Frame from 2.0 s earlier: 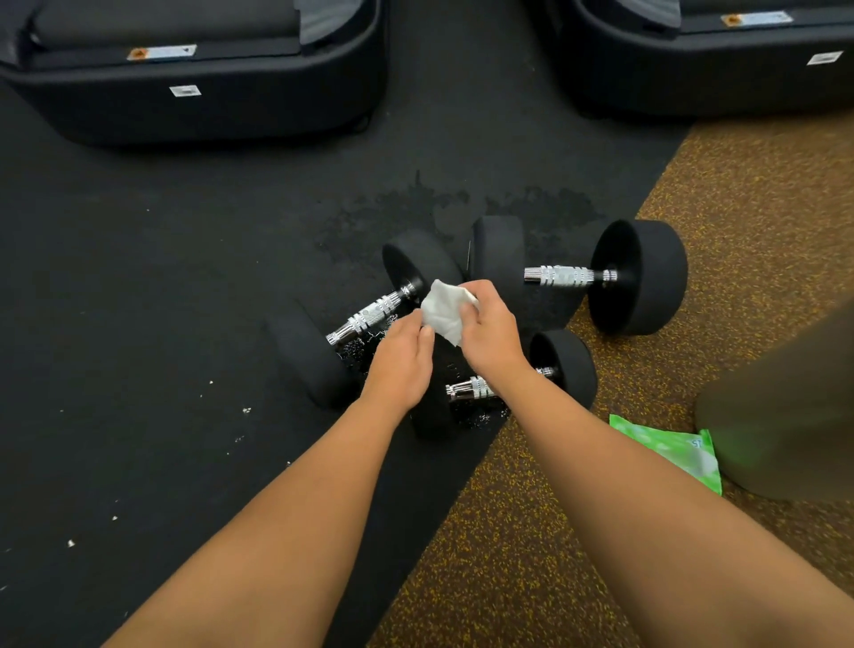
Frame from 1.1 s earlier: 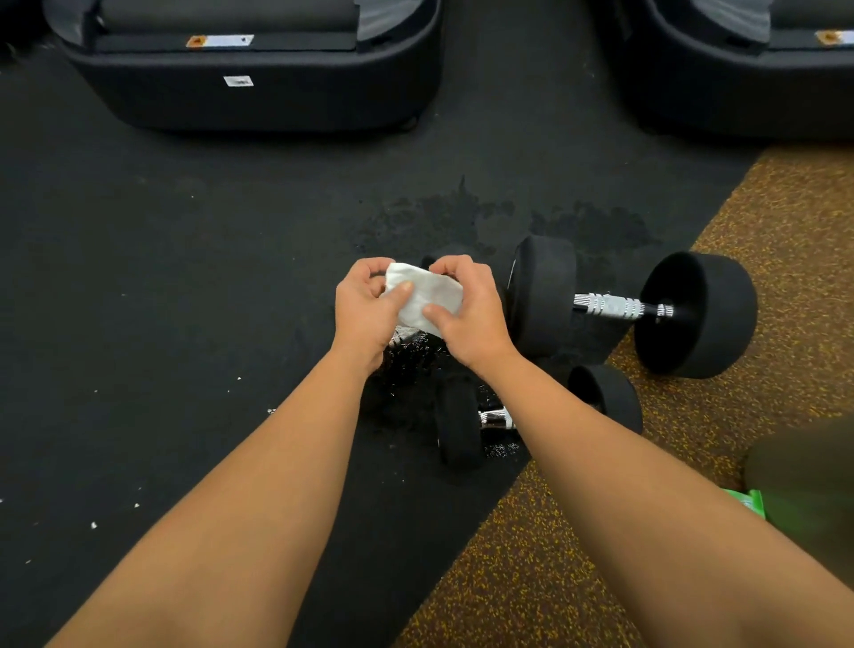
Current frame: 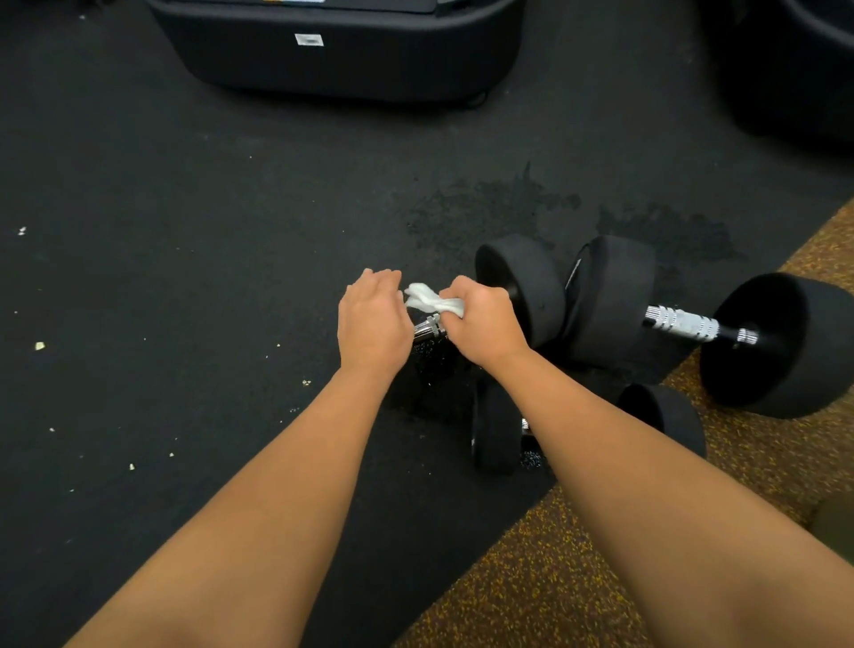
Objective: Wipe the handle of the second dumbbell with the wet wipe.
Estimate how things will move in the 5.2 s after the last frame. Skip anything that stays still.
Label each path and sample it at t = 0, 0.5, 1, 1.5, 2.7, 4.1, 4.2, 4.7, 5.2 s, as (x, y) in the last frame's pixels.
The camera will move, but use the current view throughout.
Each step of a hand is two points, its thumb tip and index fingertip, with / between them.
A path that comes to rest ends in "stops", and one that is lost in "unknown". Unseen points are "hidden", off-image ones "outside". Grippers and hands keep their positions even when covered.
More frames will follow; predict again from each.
white wet wipe: (432, 301) (430, 318) (422, 318) (422, 316) (418, 323) (414, 324) (411, 320) stops
left hand: (392, 294)/(393, 275) (397, 302)/(383, 282) stops
right hand: (448, 311)/(446, 301) (453, 339)/(438, 330) (433, 347)/(418, 311) (428, 347)/(417, 314) (431, 346)/(422, 315) (431, 348)/(419, 328) (422, 347)/(413, 327) (420, 344)/(405, 322) (433, 350)/(409, 324)

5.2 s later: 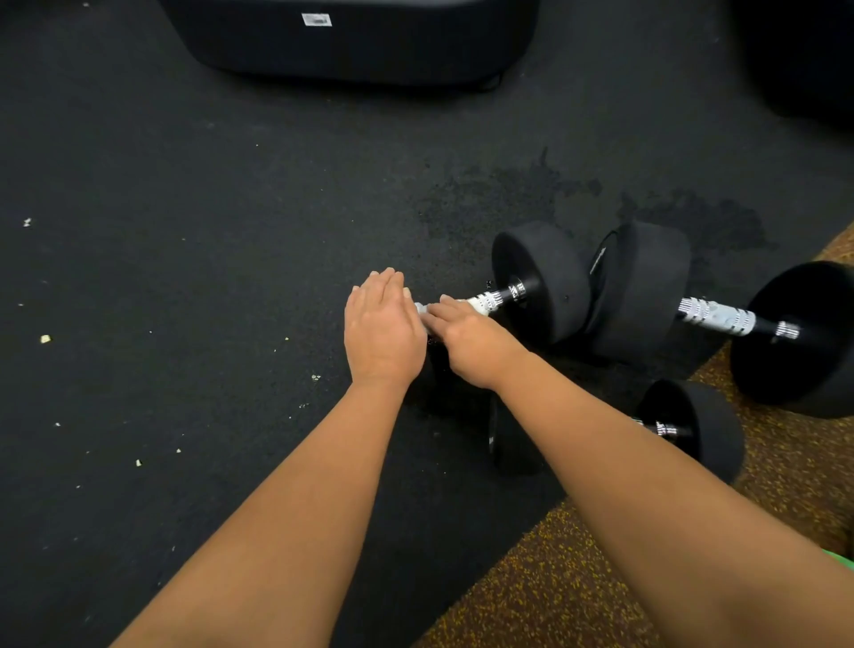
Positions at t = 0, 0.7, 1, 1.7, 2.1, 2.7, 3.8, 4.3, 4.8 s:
white wet wipe: (423, 311) (434, 310) (435, 318) (431, 313) (431, 314) (430, 313) (438, 321) stops
right hand: (449, 344)/(423, 316) (458, 337)/(440, 309) (463, 350)/(431, 316) (442, 346)/(421, 306) (454, 343)/(432, 309) (446, 350)/(419, 308) (473, 343)/(431, 324) (481, 339)/(439, 322) (475, 342)/(436, 312)

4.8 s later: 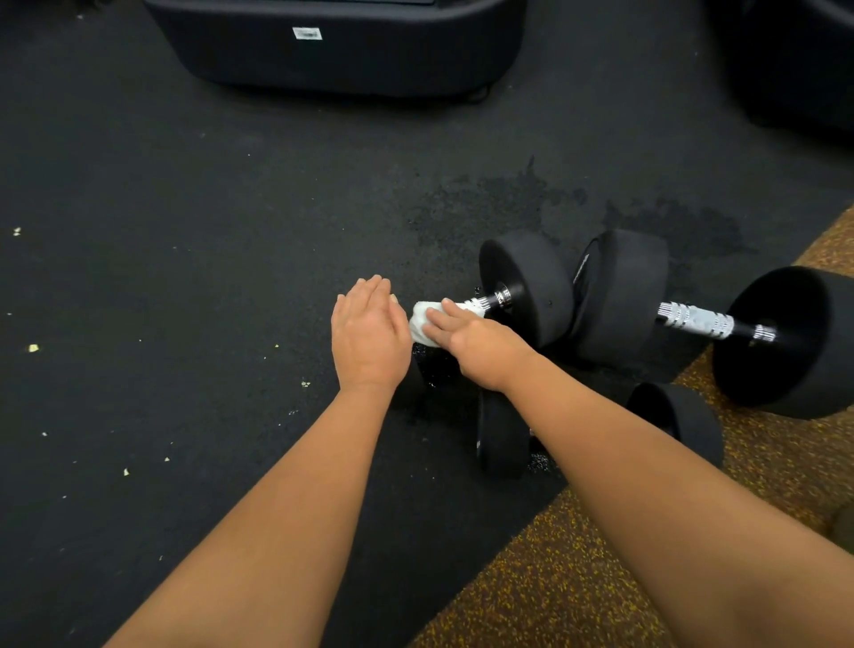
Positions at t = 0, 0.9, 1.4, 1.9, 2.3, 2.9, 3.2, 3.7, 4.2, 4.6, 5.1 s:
white wet wipe: (427, 322) (420, 324) (423, 328) (423, 327) (432, 322) (477, 286) (495, 265) (504, 258) (477, 268) (471, 272) (497, 299)
left hand: (388, 298)/(382, 284) (389, 298)/(383, 285) (388, 301)/(382, 286) (387, 300)/(381, 284) (388, 300)/(381, 284) (407, 290)/(403, 268) (490, 278)/(479, 241) (493, 285)/(500, 226) (453, 280)/(469, 248) (446, 297)/(463, 280) (482, 322)/(485, 303)
right hand: (462, 347)/(424, 318) (453, 345)/(413, 325) (457, 349)/(415, 332) (449, 352)/(414, 331) (471, 341)/(428, 315) (490, 282)/(477, 274) (503, 269)/(486, 257) (512, 245)/(488, 261) (524, 270)/(504, 252) (527, 276)/(518, 250) (526, 277)/(527, 250)

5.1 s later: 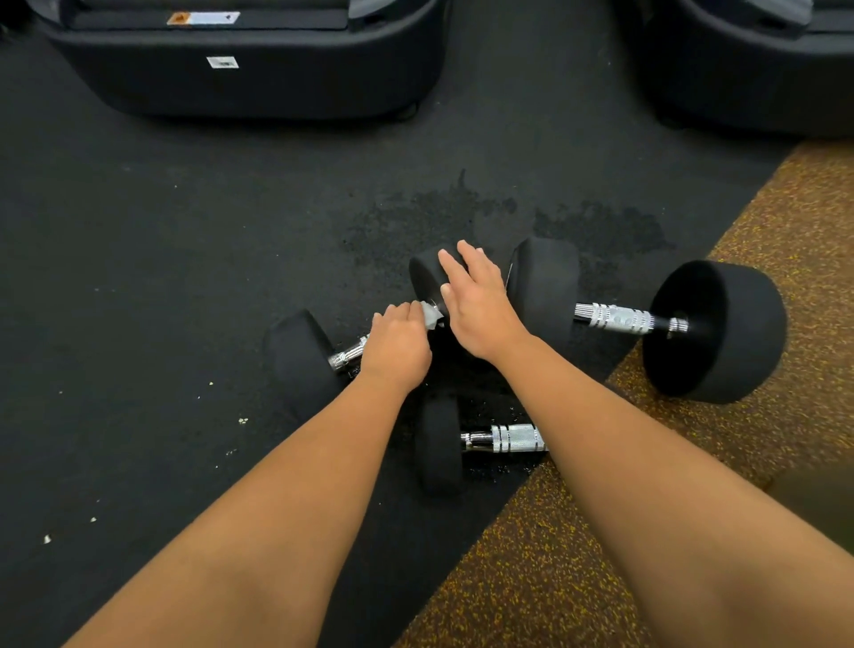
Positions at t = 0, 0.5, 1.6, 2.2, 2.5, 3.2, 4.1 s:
white wet wipe: (427, 315) (412, 318) (428, 314) (429, 310) (409, 322) (404, 322) (417, 317)
left hand: (413, 339)/(416, 320) (413, 346)/(418, 308) (414, 330)/(417, 317) (419, 326)/(421, 315) (411, 351)/(416, 307) (410, 344)/(401, 306) (436, 343)/(428, 309)

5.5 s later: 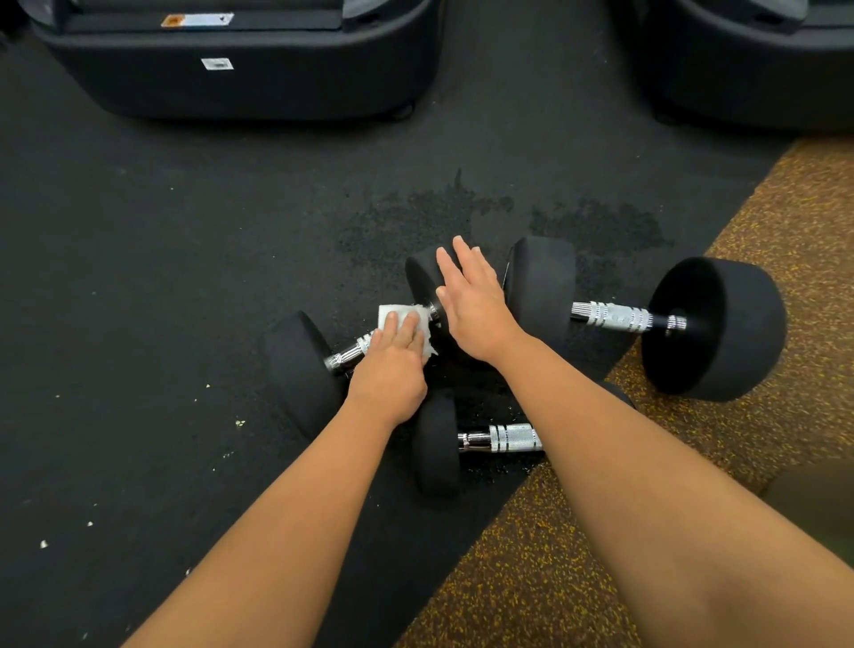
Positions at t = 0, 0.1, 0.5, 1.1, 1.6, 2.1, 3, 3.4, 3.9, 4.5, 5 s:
white wet wipe: (406, 325) (394, 332) (416, 315) (416, 310) (421, 307) (410, 311) (416, 315) (402, 317) (392, 330) (411, 319) (413, 312)
left hand: (413, 364)/(417, 319) (409, 365)/(405, 323) (431, 352)/(430, 305) (430, 343)/(427, 313) (413, 324)/(408, 323) (406, 332)/(407, 317) (419, 349)/(427, 304) (413, 350)/(410, 309) (400, 364)/(405, 319) (419, 354)/(424, 308) (429, 348)/(425, 311)

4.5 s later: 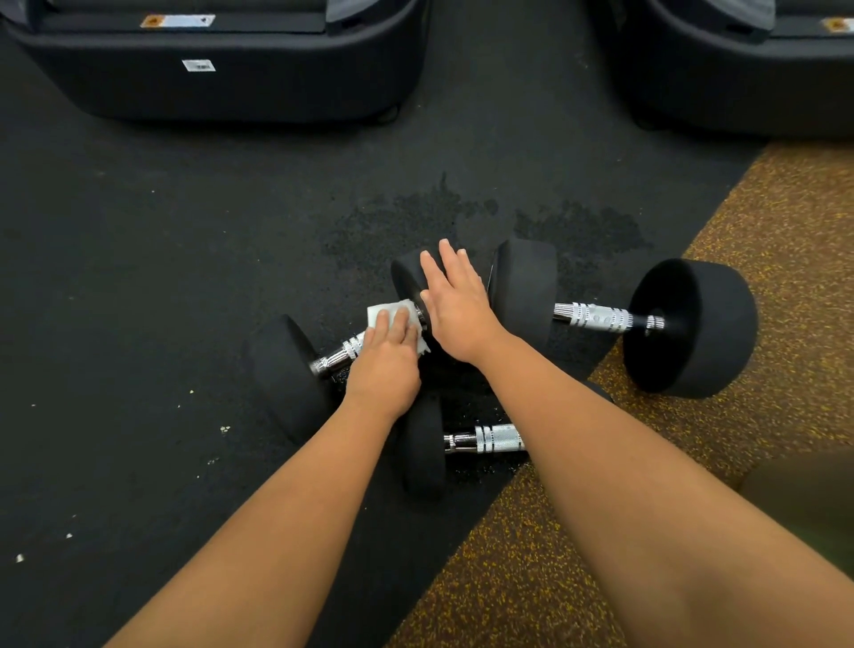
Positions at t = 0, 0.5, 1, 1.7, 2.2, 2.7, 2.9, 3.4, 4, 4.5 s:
white wet wipe: (396, 322) (399, 314) (394, 313) (402, 323) (371, 325) (393, 318) (391, 318) (382, 325) (386, 322) (403, 313)
left hand: (405, 357)/(409, 311) (415, 351)/(411, 313) (397, 344)/(394, 326) (414, 342)/(413, 336) (375, 358)/(380, 335) (398, 351)/(403, 324) (396, 351)/(400, 327) (388, 359)/(392, 318) (389, 350)/(395, 333) (404, 337)/(409, 327)
right hand: (426, 290)/(429, 251) (426, 291)/(429, 251) (427, 291)/(429, 251) (430, 294)/(429, 251) (455, 314)/(434, 256) (453, 317)/(434, 257) (453, 318)/(434, 258) (453, 317)/(434, 259) (457, 324)/(435, 262) (459, 330)/(436, 262)

